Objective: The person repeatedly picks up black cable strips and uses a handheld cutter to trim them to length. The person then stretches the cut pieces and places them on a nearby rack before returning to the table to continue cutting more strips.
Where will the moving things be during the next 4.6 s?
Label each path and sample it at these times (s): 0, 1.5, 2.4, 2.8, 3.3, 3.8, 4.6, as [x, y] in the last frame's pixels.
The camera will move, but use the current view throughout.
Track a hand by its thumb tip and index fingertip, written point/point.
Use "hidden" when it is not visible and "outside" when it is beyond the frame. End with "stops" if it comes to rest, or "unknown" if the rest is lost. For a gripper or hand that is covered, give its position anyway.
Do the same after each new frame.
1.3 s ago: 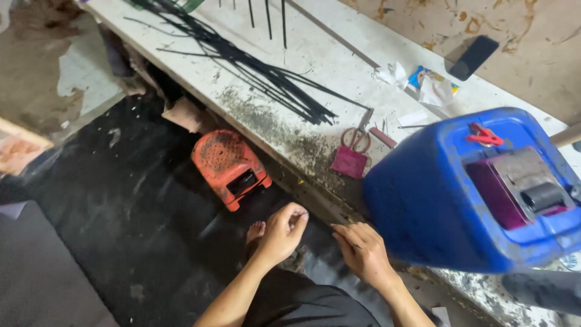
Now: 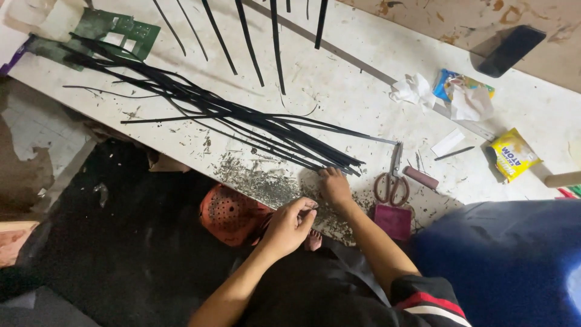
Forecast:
long flat black strip: hidden [310, 223] [493, 322] outside outside outside outside
left hand: [315, 212]/[315, 206] [372, 276]/[377, 273] [486, 316]/[492, 311] outside outside outside outside
right hand: [321, 184]/[320, 177] [406, 304]/[415, 305] outside outside outside outside outside

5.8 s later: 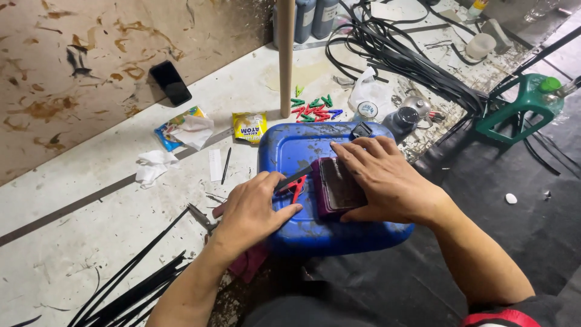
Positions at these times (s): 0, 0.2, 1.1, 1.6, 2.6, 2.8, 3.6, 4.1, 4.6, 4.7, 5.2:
long flat black strip: [292, 178] [295, 178] [373, 122] [368, 118] [313, 185] [314, 187] [325, 190] [314, 177] [363, 186] [366, 184] [362, 180]
purple box with black roller: [343, 186] [343, 185] [352, 186] [352, 185] [341, 187] [343, 188] [343, 189] [344, 187] [358, 188] stops
small black roller attachment: [361, 132] [361, 132] [362, 132] [355, 128] [303, 195] [304, 196] hidden hidden hidden hidden hidden
left hand: [296, 207]/[285, 184] [291, 199]/[287, 178] [360, 142]/[363, 123] [361, 142]/[345, 120] [302, 206]/[297, 185] [304, 209]/[307, 178] [321, 204]/[306, 187] [315, 197]/[311, 172] [350, 192]/[352, 184] [351, 189]/[354, 181] [348, 186]/[348, 180]
right hand: [345, 224]/[336, 151] [345, 223]/[333, 149] [365, 233]/[363, 152] [363, 228]/[365, 149] [348, 221]/[331, 158] [347, 220]/[331, 155] [349, 222]/[335, 152] [348, 224]/[334, 154] [388, 188]/[381, 181] [385, 183]/[380, 180] [382, 179]/[378, 178]

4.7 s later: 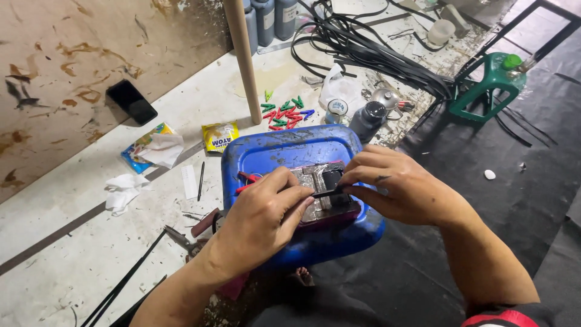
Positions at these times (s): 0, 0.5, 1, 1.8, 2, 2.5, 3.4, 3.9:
long flat black strip: [326, 193] [324, 188] [324, 196] [317, 191] [316, 191] [334, 189] [342, 188] [348, 186]
left hand: [311, 200]/[313, 192] [310, 197]/[310, 190] [307, 192]/[313, 191] [303, 197]/[306, 190] [301, 198]/[303, 193] [320, 196]/[321, 194] stops
right hand: [345, 190]/[341, 187] [345, 185]/[341, 183] [342, 184]/[342, 187] [335, 184]/[336, 186] [333, 185]/[334, 186] [356, 182]/[354, 189] [366, 181]/[362, 186] [374, 180]/[373, 184]

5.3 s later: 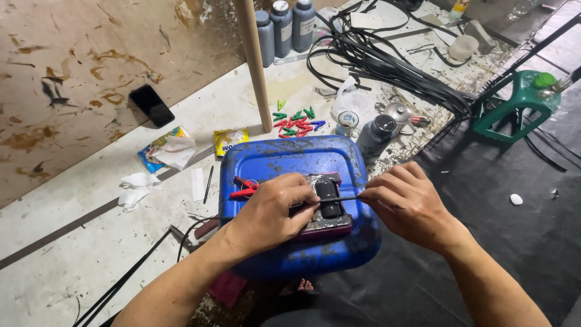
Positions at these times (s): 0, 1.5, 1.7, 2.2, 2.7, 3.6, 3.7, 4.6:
right hand: [363, 194]/[364, 198] [355, 197]/[355, 199] [336, 197]/[341, 199] [341, 197]/[346, 200] [351, 197]/[356, 199] [355, 197]/[362, 200] stops

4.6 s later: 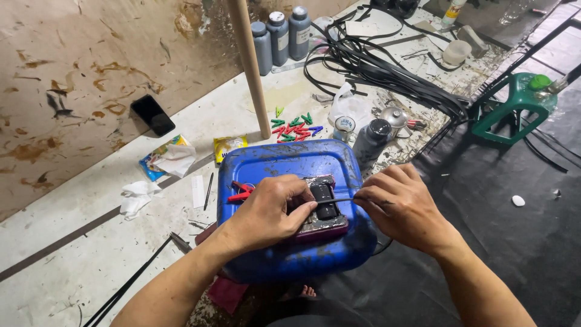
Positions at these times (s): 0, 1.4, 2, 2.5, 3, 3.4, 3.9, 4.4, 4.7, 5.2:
right hand: [354, 197]/[360, 199] [349, 198]/[351, 199] [333, 196]/[338, 201] [346, 195]/[348, 199] [331, 198]/[337, 199] [331, 198]/[338, 200] [332, 195]/[341, 198] [349, 192]/[355, 195] [333, 195]/[341, 198] [332, 194]/[337, 198]

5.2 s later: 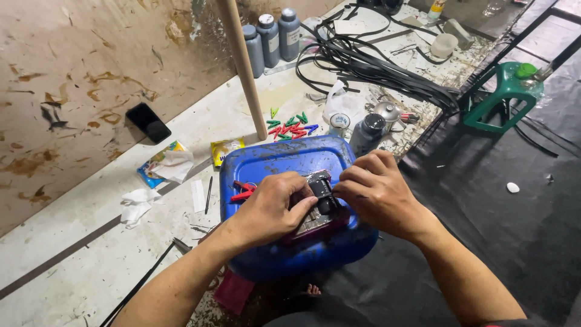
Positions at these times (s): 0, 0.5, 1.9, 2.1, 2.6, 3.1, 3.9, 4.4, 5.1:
long flat black strip: [327, 195] [327, 195] [384, 190] [384, 194] [395, 213] [394, 242] [386, 249] [375, 240] [382, 241]
left hand: [314, 201]/[309, 202] [313, 201]/[307, 201] [336, 249]/[303, 195] [324, 236]/[295, 200] [299, 232]/[286, 232] [295, 255]/[268, 226] [306, 233]/[277, 167] [295, 239]/[266, 168] [277, 218]/[270, 197]
right hand: [332, 188]/[337, 192] [339, 188]/[344, 191] [387, 184]/[388, 185] [393, 188]/[395, 191] [399, 212]/[408, 215] [400, 243]/[407, 247] [389, 250]/[398, 255] [377, 241]/[385, 244] [387, 243]/[394, 245]

